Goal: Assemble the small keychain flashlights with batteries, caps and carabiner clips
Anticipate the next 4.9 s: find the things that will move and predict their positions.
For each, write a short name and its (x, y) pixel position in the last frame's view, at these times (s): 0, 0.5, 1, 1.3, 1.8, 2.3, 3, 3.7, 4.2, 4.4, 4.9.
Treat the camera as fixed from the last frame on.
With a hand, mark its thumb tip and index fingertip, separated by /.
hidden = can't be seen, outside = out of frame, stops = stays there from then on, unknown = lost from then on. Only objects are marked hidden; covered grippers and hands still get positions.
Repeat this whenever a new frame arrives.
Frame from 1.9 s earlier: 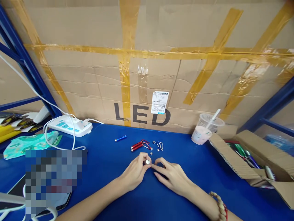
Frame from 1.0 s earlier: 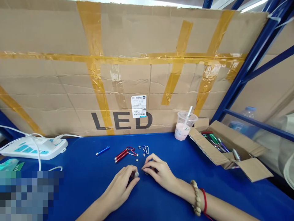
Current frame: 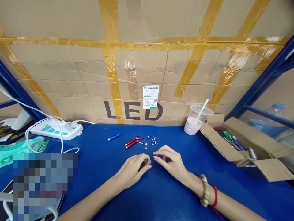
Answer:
silver flashlight body: (147, 162) (147, 161) (150, 167) (154, 174) (156, 179) (155, 183) (155, 178) (152, 172) (152, 173) stops
small metal flashlight end cap: (155, 161) (156, 154) (161, 165) (160, 174) (160, 180) (159, 184) (159, 178) (157, 172) (158, 172) stops
left hand: (150, 165)/(149, 164) (148, 163)/(150, 162) (151, 168)/(156, 169) (154, 174)/(159, 174) (154, 179)/(159, 179) (153, 183)/(155, 186) (152, 178)/(160, 172) (151, 173)/(157, 173) (151, 173)/(156, 174) (152, 174)/(157, 174) (153, 176)/(158, 175)
right hand: (155, 159)/(153, 155) (157, 153)/(155, 154) (163, 164)/(162, 166) (162, 171)/(161, 174) (158, 179)/(161, 181) (159, 180)/(163, 190) (159, 178)/(160, 183) (164, 173)/(160, 171) (162, 175)/(159, 173) (162, 177)/(159, 174) (167, 174)/(160, 173)

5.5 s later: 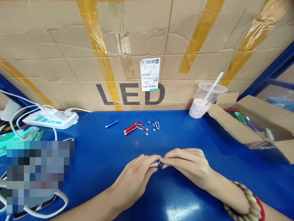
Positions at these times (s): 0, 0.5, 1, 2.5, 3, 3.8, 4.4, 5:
silver flashlight body: (154, 165) (153, 163) (154, 165) (153, 163) (152, 160) (151, 161) (150, 165) (151, 158)
small metal flashlight end cap: (160, 164) (159, 163) (160, 165) (159, 164) (158, 160) (157, 159) (157, 162) (160, 154)
left hand: (156, 167)/(162, 160) (153, 164)/(158, 164) (153, 166)/(154, 170) (155, 165)/(156, 166) (155, 163)/(158, 165) (155, 162)/(156, 164) (155, 165)/(156, 166) (152, 160)/(156, 158)
right hand: (172, 162)/(163, 162) (166, 162)/(158, 162) (161, 165)/(162, 168) (158, 164)/(160, 162) (158, 161)/(160, 161) (157, 158)/(156, 157) (159, 162)/(157, 159) (162, 154)/(157, 151)

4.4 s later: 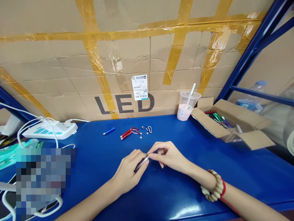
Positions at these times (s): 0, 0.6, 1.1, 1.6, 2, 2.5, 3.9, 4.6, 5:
silver flashlight body: (143, 161) (143, 155) (146, 160) (149, 167) (150, 167) (149, 165) (148, 160) (146, 157) (145, 153)
small metal flashlight end cap: (148, 157) (150, 151) (149, 159) (152, 167) (153, 168) (152, 164) (151, 160) (150, 155) (148, 152)
left hand: (147, 160)/(148, 162) (144, 156)/(148, 155) (146, 161)/(149, 162) (148, 167)/(151, 169) (147, 167)/(151, 165) (148, 165)/(151, 161) (144, 161)/(149, 157) (145, 159)/(150, 155) (144, 155)/(148, 151)
right hand: (148, 155)/(148, 156) (150, 149)/(148, 149) (150, 160)/(150, 158) (153, 165)/(154, 169) (155, 164)/(159, 172) (154, 160)/(160, 168) (151, 159)/(156, 169) (151, 157)/(154, 158) (151, 153)/(151, 152)

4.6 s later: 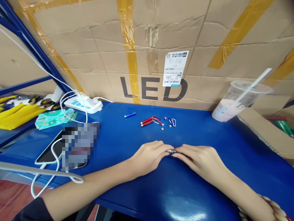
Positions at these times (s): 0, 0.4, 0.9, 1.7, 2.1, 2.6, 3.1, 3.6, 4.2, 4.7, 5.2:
silver flashlight body: (169, 151) (168, 147) (169, 151) (171, 155) (170, 153) (169, 152) (168, 151) (171, 155) (170, 154) (171, 155) (173, 161)
small metal flashlight end cap: (174, 151) (173, 147) (173, 151) (174, 156) (174, 153) (175, 151) (173, 151) (176, 155) (175, 154) (175, 156) (176, 161)
left hand: (168, 153)/(174, 151) (167, 148)/(171, 146) (169, 154)/(173, 150) (170, 158)/(174, 153) (169, 155)/(174, 151) (169, 154)/(174, 150) (169, 153)/(172, 148) (170, 156)/(174, 152) (169, 155)/(172, 152) (170, 157)/(170, 158) (170, 160)/(171, 164)
right hand: (176, 153)/(177, 155) (178, 150)/(176, 148) (177, 151)/(176, 153) (176, 156)/(179, 161) (175, 154)/(180, 163) (177, 150)/(180, 163) (178, 150)/(179, 152) (177, 156)/(179, 154) (177, 157)/(177, 154) (177, 156)/(176, 157) (178, 160)/(177, 167)

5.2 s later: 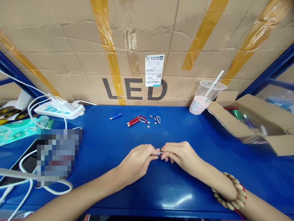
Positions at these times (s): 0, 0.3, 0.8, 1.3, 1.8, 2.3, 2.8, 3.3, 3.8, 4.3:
silver flashlight body: (158, 154) (161, 154) (160, 152) (155, 150) (157, 153) (158, 156) (155, 151) stops
left hand: (155, 154)/(156, 157) (156, 154)/(157, 160) (154, 152)/(160, 149) (155, 151)/(161, 149) (156, 154)/(161, 152) (157, 158)/(163, 154) (154, 152)/(159, 151) (153, 150)/(160, 148) stops
right hand: (162, 153)/(162, 159) (164, 153)/(163, 163) (161, 149)/(164, 161) (159, 148)/(160, 161) (160, 151)/(162, 164) (160, 155)/(163, 170) (155, 149)/(160, 161) (156, 147)/(162, 160) (156, 146)/(168, 155) (156, 148)/(165, 154)

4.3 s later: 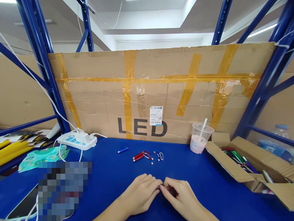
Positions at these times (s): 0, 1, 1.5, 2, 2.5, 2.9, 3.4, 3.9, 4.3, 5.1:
silver flashlight body: (159, 187) (155, 182) (152, 178) (156, 187) (157, 189) (154, 182) (153, 178) (147, 169) (152, 178) (158, 192)
small metal flashlight end cap: hidden (159, 182) (160, 189) (160, 189) (160, 189) (160, 189) (160, 189) (159, 183) (159, 175) (161, 191)
left hand: (158, 189)/(162, 186) (155, 184)/(160, 182) (155, 180)/(155, 178) (160, 188)/(158, 185) (160, 192)/(159, 188) (157, 185)/(157, 183) (155, 181)/(157, 179) (150, 169)/(152, 171) (159, 181)/(157, 181) (159, 189)/(158, 196)
right hand: (160, 186)/(169, 195) (159, 181)/(162, 183) (160, 179)/(160, 182) (159, 192)/(157, 189) (160, 188)/(158, 191) (158, 188)/(155, 184) (157, 191)/(154, 181) (162, 184)/(157, 185) (162, 174)/(159, 174) (160, 193)/(162, 193)

